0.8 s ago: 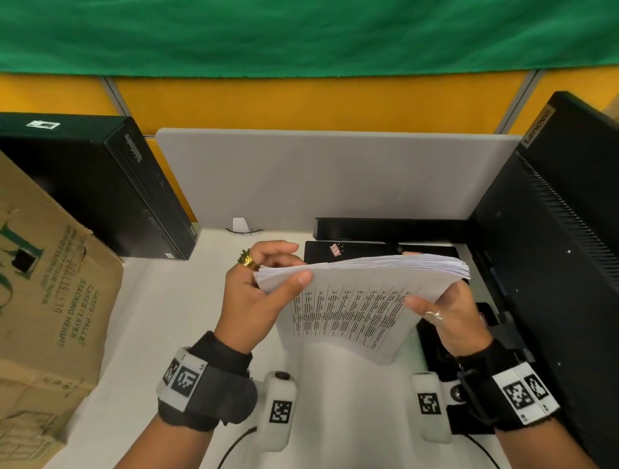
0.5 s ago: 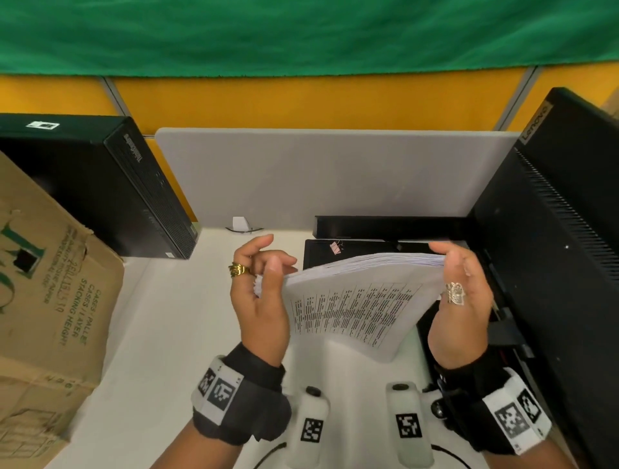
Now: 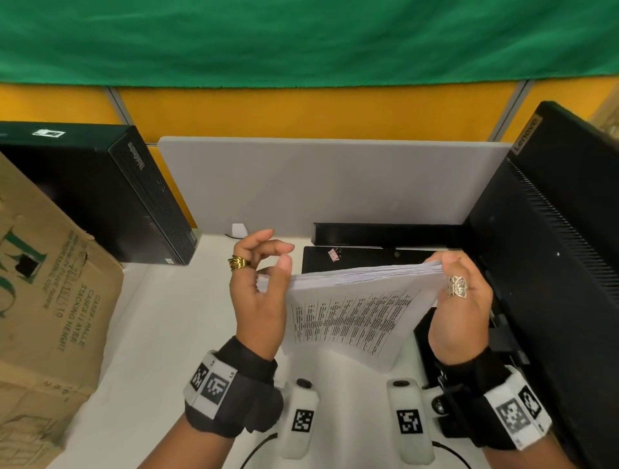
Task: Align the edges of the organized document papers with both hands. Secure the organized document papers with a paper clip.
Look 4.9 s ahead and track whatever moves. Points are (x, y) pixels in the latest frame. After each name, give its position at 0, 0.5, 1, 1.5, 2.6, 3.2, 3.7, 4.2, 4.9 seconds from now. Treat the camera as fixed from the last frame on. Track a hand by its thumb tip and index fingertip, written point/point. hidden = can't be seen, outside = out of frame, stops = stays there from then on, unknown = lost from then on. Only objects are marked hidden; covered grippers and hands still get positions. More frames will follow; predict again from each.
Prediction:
stack of printed papers: (355, 311) (350, 307) (352, 305) (350, 317) (328, 360) stops
pink binder clip: (334, 254) (334, 254) (334, 254) (334, 254) (334, 254) (334, 254) (333, 253) (309, 270) (300, 282)
left hand: (287, 258)/(275, 235) (318, 303)/(294, 264) (318, 287)/(318, 266) (318, 304)/(315, 282) (303, 300)/(303, 301) (289, 294)/(284, 296) (290, 294)/(283, 294) (291, 296)/(286, 297) (288, 296)/(285, 290)
right hand: (443, 263)/(427, 275) (403, 301)/(410, 250) (399, 292)/(389, 260) (391, 315)/(380, 286) (356, 286)/(354, 285) (355, 256)/(359, 258) (339, 245)/(345, 256) (320, 268)/(309, 262) (306, 275)/(295, 273)

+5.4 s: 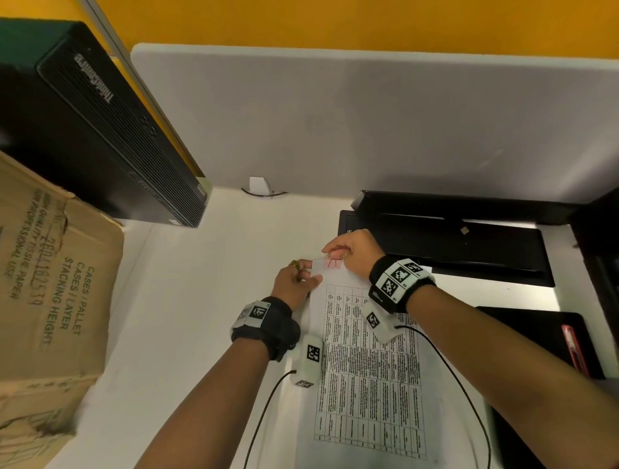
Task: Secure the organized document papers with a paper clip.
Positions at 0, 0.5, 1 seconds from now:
stack of printed papers: (368, 366) (370, 365) (282, 337)
pink binder clip: (334, 262) (334, 261) (258, 230)
left hand: (319, 277)/(316, 272) (320, 277)/(316, 269) (244, 246)/(240, 239)
right hand: (338, 252)/(325, 250) (342, 256)/(322, 240) (341, 251)/(341, 251)

